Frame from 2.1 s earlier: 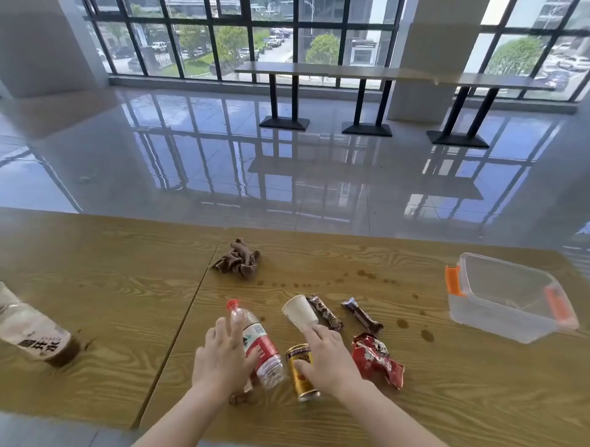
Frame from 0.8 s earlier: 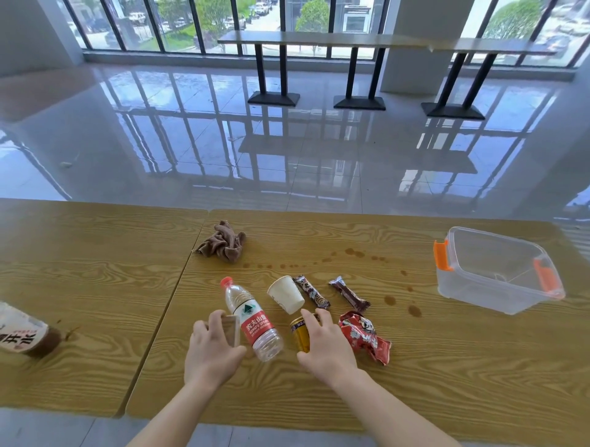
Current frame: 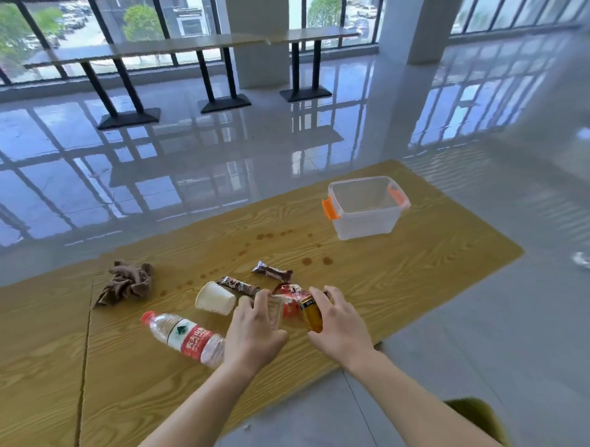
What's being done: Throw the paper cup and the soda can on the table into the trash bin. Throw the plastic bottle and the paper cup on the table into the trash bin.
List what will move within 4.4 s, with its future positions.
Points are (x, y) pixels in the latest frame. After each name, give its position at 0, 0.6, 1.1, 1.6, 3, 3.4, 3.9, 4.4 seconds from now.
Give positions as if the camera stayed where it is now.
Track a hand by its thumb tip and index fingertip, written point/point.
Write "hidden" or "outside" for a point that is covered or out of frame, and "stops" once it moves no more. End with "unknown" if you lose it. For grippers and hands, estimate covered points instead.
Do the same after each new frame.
yellow soda can: (312, 313) (481, 382) (528, 442) outside (446, 430) stops
small beige carton: (274, 312) (442, 362) (479, 405) (464, 433) outside stops
left hand: (282, 328)/(268, 289) (466, 382)/(453, 338) (517, 422)/(503, 384) outside/(484, 420) (479, 417)/(476, 392) (484, 398)/(483, 366) (446, 358)/(442, 319) (332, 355)/(315, 313)
right hand: (309, 331)/(313, 286) (487, 399)/(497, 357) outside/(550, 423) outside (502, 440)/(512, 427) (514, 421)/(523, 403) (491, 370)/(494, 339) (385, 329)/(381, 296)

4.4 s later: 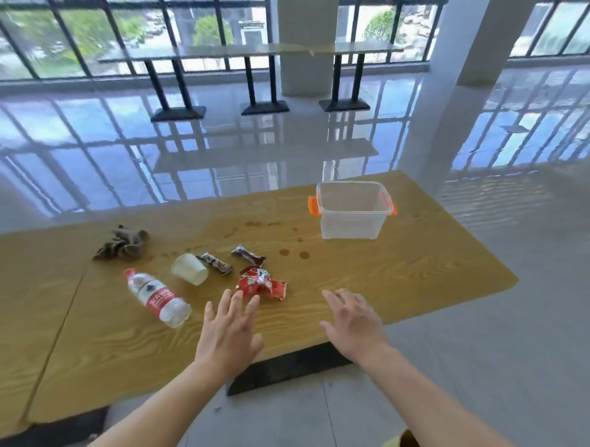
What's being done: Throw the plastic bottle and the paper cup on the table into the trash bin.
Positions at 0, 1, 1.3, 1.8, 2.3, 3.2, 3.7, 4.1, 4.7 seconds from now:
plastic water bottle with red cap: (158, 298) (158, 296) (152, 298) (148, 288) (190, 271) (338, 297) (410, 372) (417, 419) outside
white paper cup: (190, 269) (186, 270) (185, 276) (188, 269) (222, 273) (384, 331) (453, 417) outside outside
left hand: (262, 332)/(257, 291) (168, 287)/(150, 274) (164, 297)/(144, 276) (150, 296)/(139, 268) (179, 296)/(179, 259) (345, 340)/(352, 295) (430, 420)/(442, 376) outside/(452, 426) outside
right hand: (320, 319)/(325, 287) (181, 273)/(184, 255) (177, 276)/(173, 252) (184, 269)/(177, 250) (215, 279)/(215, 253) (384, 339)/(395, 307) (455, 428)/(475, 400) outside outside

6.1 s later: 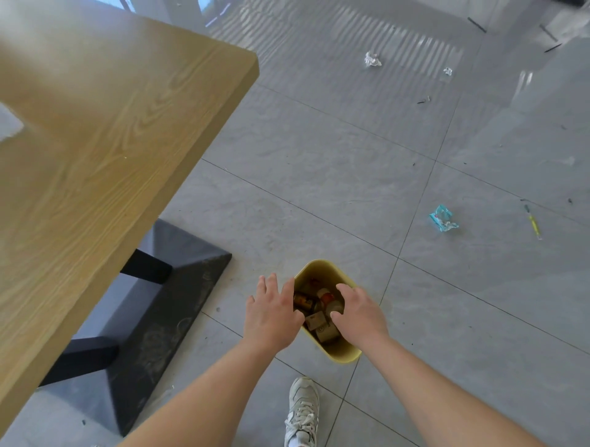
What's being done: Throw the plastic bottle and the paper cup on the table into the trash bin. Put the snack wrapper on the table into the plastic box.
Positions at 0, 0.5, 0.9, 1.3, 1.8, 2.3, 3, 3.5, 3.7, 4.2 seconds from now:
clear plastic box with orange latches: (7, 123) (7, 123) (7, 123) (7, 123) outside (3, 147) outside outside outside outside
left hand: (300, 305)/(291, 274) (230, 293)/(216, 237) outside outside outside outside unknown
right hand: (333, 308)/(340, 282) (292, 280)/(296, 244) (123, 230)/(131, 165) outside outside outside outside unknown

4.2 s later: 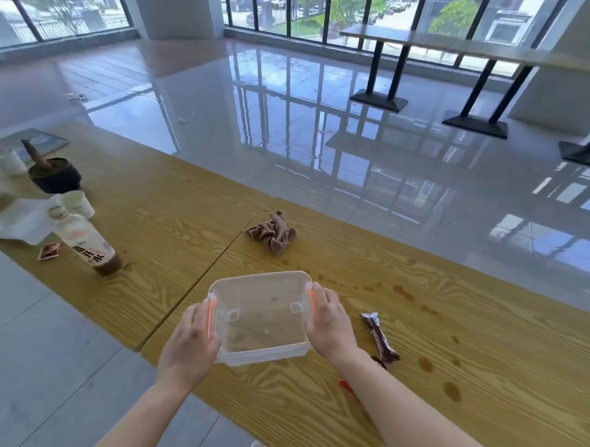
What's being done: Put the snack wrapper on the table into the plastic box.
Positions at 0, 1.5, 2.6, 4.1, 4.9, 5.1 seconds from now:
large red snack wrapper: (348, 385) (368, 376) (252, 310) (253, 324) stops
small red snack packet: hidden (385, 416) (303, 306) hidden (297, 320) (297, 320)
patterned snack bar wrapper: (346, 322) (346, 322) hidden hidden (338, 293) (339, 288)
brown snack bar wrapper: (380, 337) (380, 337) (380, 337) (380, 337) (382, 334) (380, 321)
left hand: (216, 335)/(209, 297) (363, 403)/(372, 378) (246, 337)/(251, 311) (303, 313)/(306, 291) (348, 313)/(344, 303) (343, 316)/(345, 311)
right hand: (314, 313)/(312, 283) (389, 401)/(390, 383) (292, 309)/(294, 293) (338, 303)/(333, 292) (371, 327)/(379, 319) (376, 330)/(378, 322)

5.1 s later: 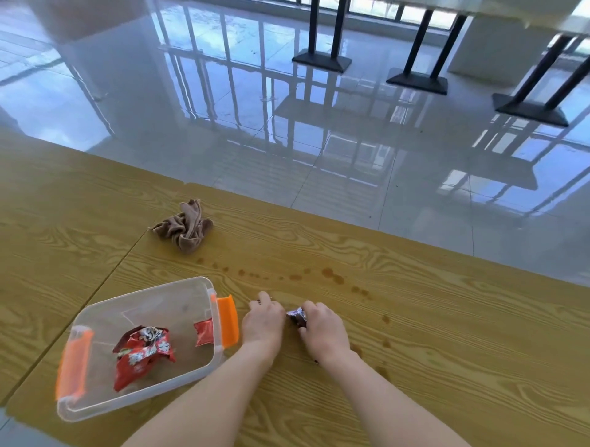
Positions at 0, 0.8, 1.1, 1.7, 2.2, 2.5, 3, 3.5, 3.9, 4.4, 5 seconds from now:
clear plastic box with orange latches: (145, 347) (145, 347) (145, 347) (145, 347) (148, 345) (147, 345) (173, 333) (242, 313) (322, 310) (462, 315) (534, 293)
patterned snack bar wrapper: (243, 294) (201, 279) (89, 302) (59, 369) (25, 443) (25, 443) (25, 443) (25, 443) (25, 443) hidden hidden
brown snack bar wrapper: (300, 320) (295, 288) (246, 275) (513, 292) stops
left hand: (264, 316)/(270, 308) (217, 301)/(233, 259) (138, 336)/(155, 284) (112, 357)/(130, 314) (84, 363)/(81, 325) (81, 361)/(74, 325) (105, 337)/(105, 312) (183, 296)/(188, 270) (260, 276)/(274, 261) (400, 276)/(408, 261) (483, 262)/(485, 252)
right hand: (303, 325)/(304, 316) (289, 298)/(285, 285) (221, 290)/(213, 278) (173, 314)/(169, 295) (206, 305)/(202, 291) (212, 310)/(202, 295) (238, 304)/(231, 291) (309, 301)/(303, 286) (398, 316)/(393, 302) (541, 328)/(532, 319) outside

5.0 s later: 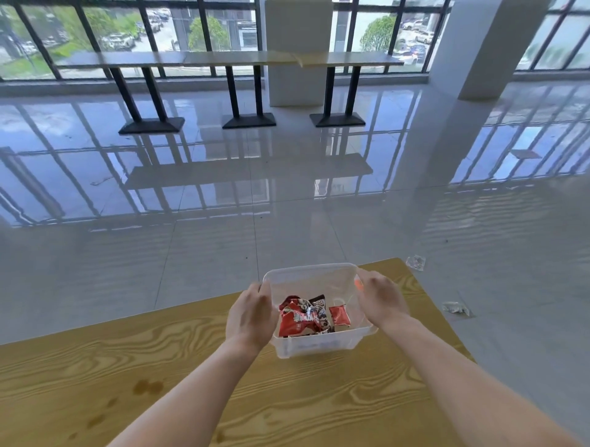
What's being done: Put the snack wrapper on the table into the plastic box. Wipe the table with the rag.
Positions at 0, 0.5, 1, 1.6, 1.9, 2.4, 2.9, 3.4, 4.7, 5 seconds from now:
left hand: (265, 303)/(266, 291) (273, 297)/(270, 279) (262, 297)/(247, 265) (81, 420)/(48, 379) outside outside outside outside outside outside
right hand: (364, 281)/(358, 275) (360, 275)/(356, 265) (341, 283)/(340, 265) (183, 353)/(191, 309) (41, 425)/(54, 374) outside outside outside outside outside

